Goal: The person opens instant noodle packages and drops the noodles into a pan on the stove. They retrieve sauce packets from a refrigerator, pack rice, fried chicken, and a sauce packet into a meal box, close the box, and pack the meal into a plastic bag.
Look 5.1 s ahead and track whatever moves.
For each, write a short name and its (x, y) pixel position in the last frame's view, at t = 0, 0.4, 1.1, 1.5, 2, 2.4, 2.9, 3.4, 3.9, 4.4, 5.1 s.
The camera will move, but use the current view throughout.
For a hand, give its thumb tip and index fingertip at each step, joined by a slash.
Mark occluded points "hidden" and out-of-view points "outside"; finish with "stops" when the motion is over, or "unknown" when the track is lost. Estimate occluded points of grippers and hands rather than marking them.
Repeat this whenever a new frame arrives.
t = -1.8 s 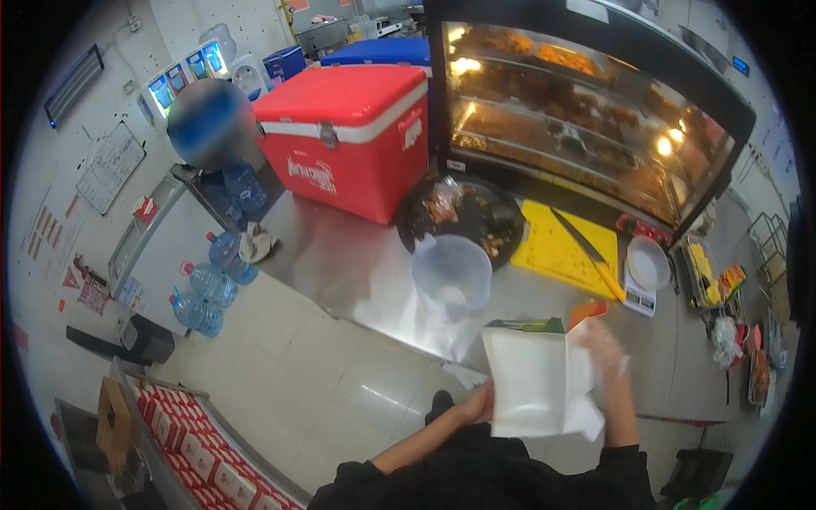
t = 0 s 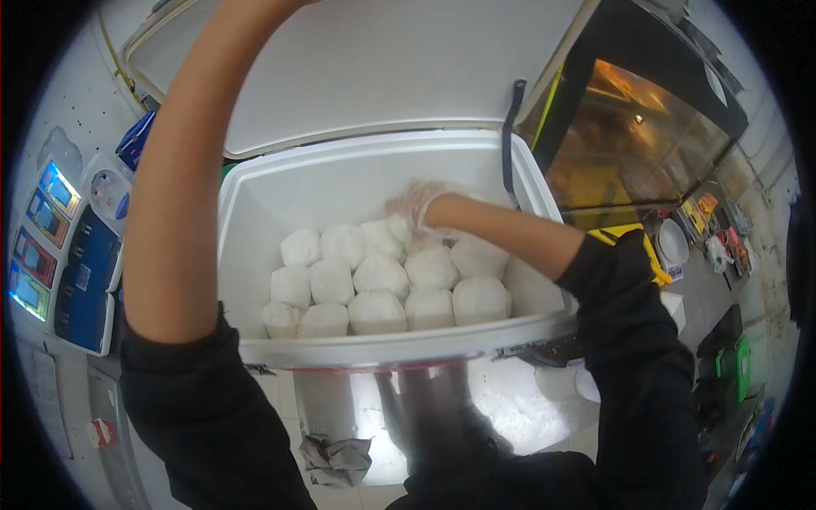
red cardboard meal box: (671, 310) (671, 310) (671, 310) (686, 325) (698, 307) stops
red cooler with hinged lid: (389, 217) (400, 221) (415, 256) stops
paper-wrapped rice ball: (405, 227) (709, 306) (637, 355) (662, 339) hidden hidden hidden hidden hidden hidden hidden
sliding glass door of the food warmer: (530, 121) (530, 121) (530, 121) (530, 121) (535, 126) (567, 143) (624, 152) stops
piece of fried chicken: hidden hidden hidden hidden hidden hidden (590, 120) (578, 317) stops
dark stone pestle: hidden hidden (594, 272) (594, 272) (594, 272) (594, 272) (594, 272) (594, 272) (585, 275) (619, 273) (586, 306)
left hand: outside (355, 102)/(415, 26) (680, 431)/(680, 421) (703, 362)/(700, 349) (622, 148)/(625, 128) (659, 164)/(672, 145) (665, 307)/(672, 283) (610, 451)/(602, 449) (595, 470)/(595, 464) (612, 449)/(611, 445) (595, 473)/(594, 468)
right hand: (414, 230)/(391, 203) (716, 392)/(753, 306) (638, 359)/(649, 340) (669, 346)/(667, 337) (693, 326)/(692, 311) (715, 259)/(716, 246) (595, 130)/(585, 119) (588, 300)/(578, 302) (601, 276)/(588, 258) (630, 291)/(619, 256) (596, 324)/(583, 301)

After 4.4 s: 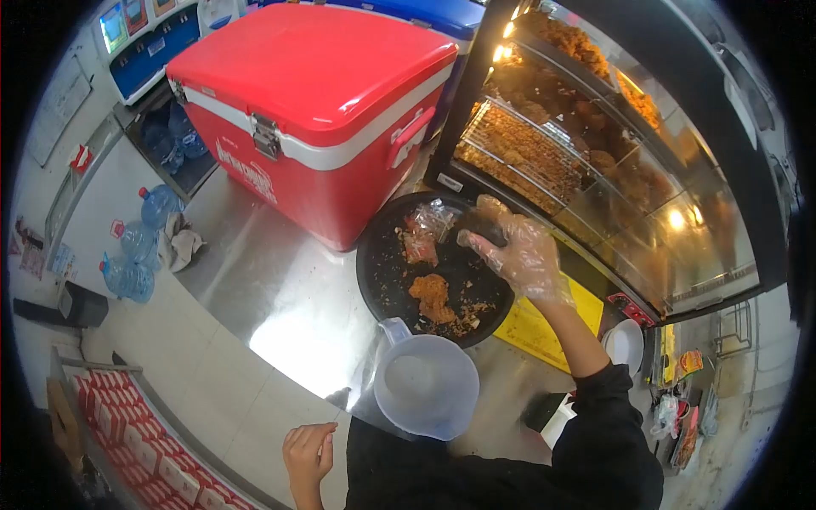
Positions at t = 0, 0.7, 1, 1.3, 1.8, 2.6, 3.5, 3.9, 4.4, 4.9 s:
piece of fried chicken: (432, 297) (432, 297) (432, 297) (432, 297) (432, 297) (603, 354) (571, 433) stops
dark stone pestle: (482, 236) (437, 264) (438, 310) (440, 303) (493, 273) (483, 278) stops
yellow-handled knife: (569, 314) (569, 314) (569, 314) (569, 314) (569, 314) (569, 314) (569, 314) (569, 314) (563, 319) (548, 316)
left hand: (329, 437)/(332, 430) (301, 448)/(305, 442) (301, 453)/(305, 447) (312, 444)/(316, 438) (312, 428)/(318, 422) (439, 502)/(440, 486) (581, 479)/(592, 451) (574, 381)/(573, 356) (544, 369)/(542, 332) (569, 356)/(568, 326)
right hand: (469, 250)/(487, 209) (420, 276)/(430, 249) (429, 308)/(437, 281) (427, 314)/(438, 288) (497, 267)/(508, 266) (615, 365)/(617, 337) (686, 411)/(680, 396) (648, 382)/(652, 375) (588, 364)/(589, 360) (588, 369)/(591, 356)

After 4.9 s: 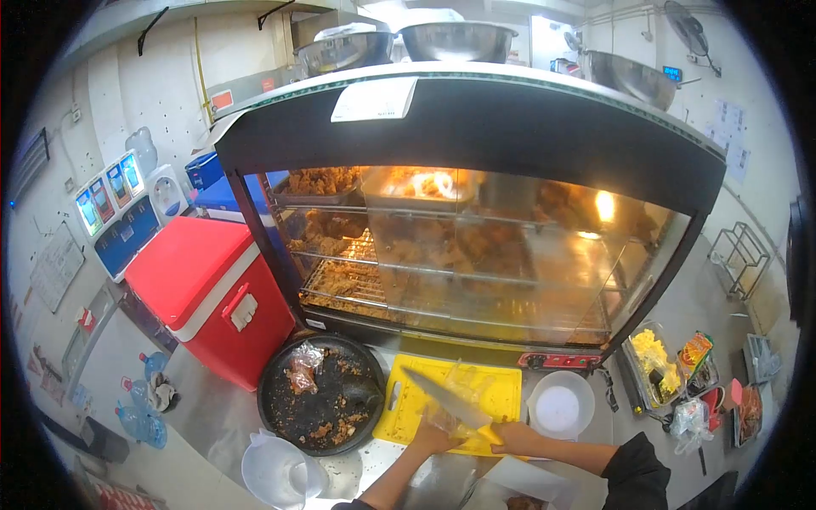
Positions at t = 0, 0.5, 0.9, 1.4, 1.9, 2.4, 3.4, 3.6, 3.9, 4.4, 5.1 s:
red cardboard meal box: (525, 487) (525, 487) (525, 487) (516, 507) (623, 488) (632, 480) stops
sliding glass door of the food warmer: (459, 255) (459, 255) (459, 255) (459, 255) (459, 255) (459, 255) (459, 255) (459, 255) (459, 255) (484, 257) hidden
white order receipt: (374, 99) (378, 98) (452, 222) (596, 439) (702, 419) (707, 427) (685, 458) (595, 494) outside stops
left hand: (465, 441)/(459, 412) (337, 83)/(351, 110) (456, 277)/(414, 199) (569, 485)/(577, 429) (684, 448)/(703, 408) (697, 452)/(709, 419) (674, 482)/(682, 456) (592, 507)/(592, 486) outside/(600, 507) (615, 342)/(618, 313) (687, 415)/(707, 388)
right hand: (490, 449)/(497, 433) (491, 442)/(494, 421) outside/(568, 508) outside outside/(629, 509) (649, 490)/(646, 486) (646, 489)/(642, 485) (647, 488)/(640, 487) (647, 488)/(640, 490) outside unknown

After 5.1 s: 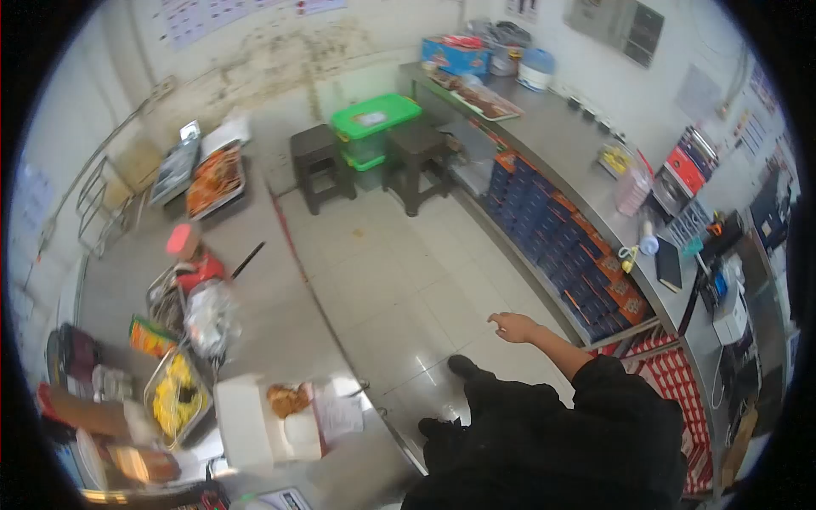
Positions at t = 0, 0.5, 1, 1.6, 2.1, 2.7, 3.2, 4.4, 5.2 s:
translucent blue domed lid: (538, 61) (538, 61) (538, 61) (536, 53) (541, 59) (553, 60) (553, 59) (551, 57) (530, 32)
orange sauce packet: hidden hidden hidden hidden hidden hidden (531, 83) (527, 72) (521, 68)
left hand: (187, 498)/(155, 501) (364, 221)/(334, 211) (431, 129)/(419, 124) (484, 60)/(489, 58) (505, 60)/(510, 57) (535, 68)/(534, 67) (533, 71)/(535, 72) (531, 59)/(529, 59) (517, 45)/(519, 45)
right hand: (498, 334)/(490, 323) (534, 309)/(535, 320) (535, 110)/(533, 113) (542, 51)/(542, 50) (547, 51)/(549, 51) (565, 56)/(567, 57) (565, 55)/(566, 56) (564, 56)/(565, 57) (523, 44)/(522, 45)

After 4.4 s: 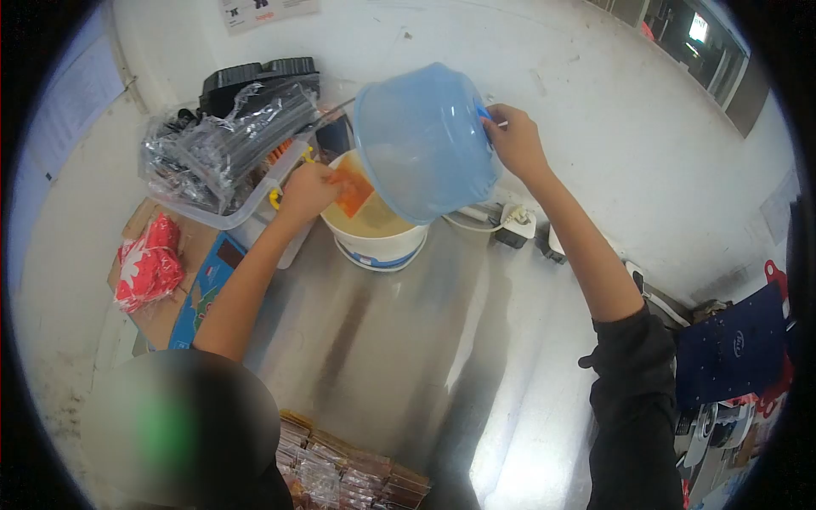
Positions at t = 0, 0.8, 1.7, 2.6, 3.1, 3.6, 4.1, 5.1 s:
translucent blue domed lid: (425, 143) (228, 289) hidden hidden hidden hidden hidden hidden
orange sauce packet: (352, 189) (336, 326) hidden hidden hidden hidden hidden hidden
left hand: (348, 188)/(341, 185) (260, 457)/(262, 417) outside unknown
right hand: (478, 120)/(482, 116) (278, 455)/(274, 418) outside unknown

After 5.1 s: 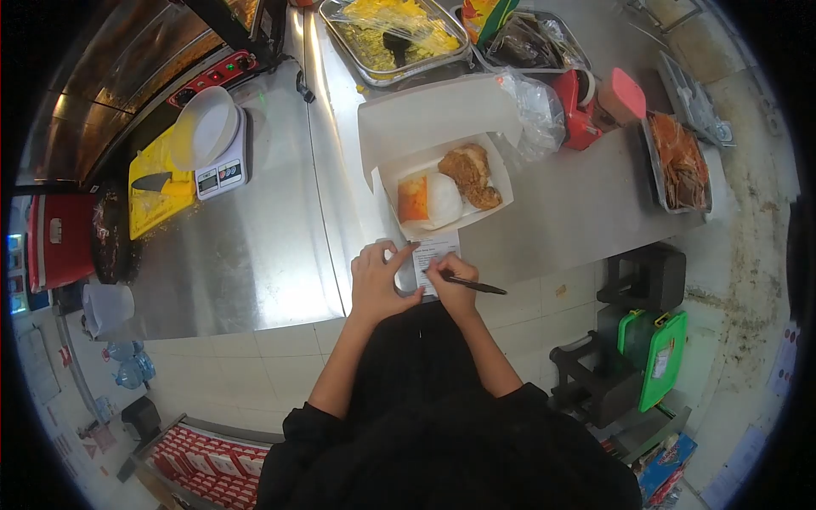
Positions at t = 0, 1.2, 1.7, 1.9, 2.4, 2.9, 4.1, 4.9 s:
red cardboard meal box: (440, 172) (455, 183) (462, 193) (458, 193) (449, 192) (453, 188) stops
white order receipt: (437, 261) (453, 268) (453, 268) (453, 268) (453, 268) (453, 268) (445, 266) (426, 190)
black pen: (467, 283) (549, 212) stops
left hand: (419, 289)/(414, 246) (423, 215)/(405, 187) (442, 237)/(408, 195) (447, 237)/(417, 194) (444, 246)/(461, 215) (481, 224)/(469, 195) (460, 213)/(449, 175) (427, 202)/(402, 184)
right hand: (437, 259)/(447, 271) (515, 181)/(516, 153) (522, 215)/(512, 174) (512, 221)/(506, 171) (518, 226)/(508, 201) (599, 132)/(591, 132) (456, 297)/(453, 278) (596, 126)/(598, 123)

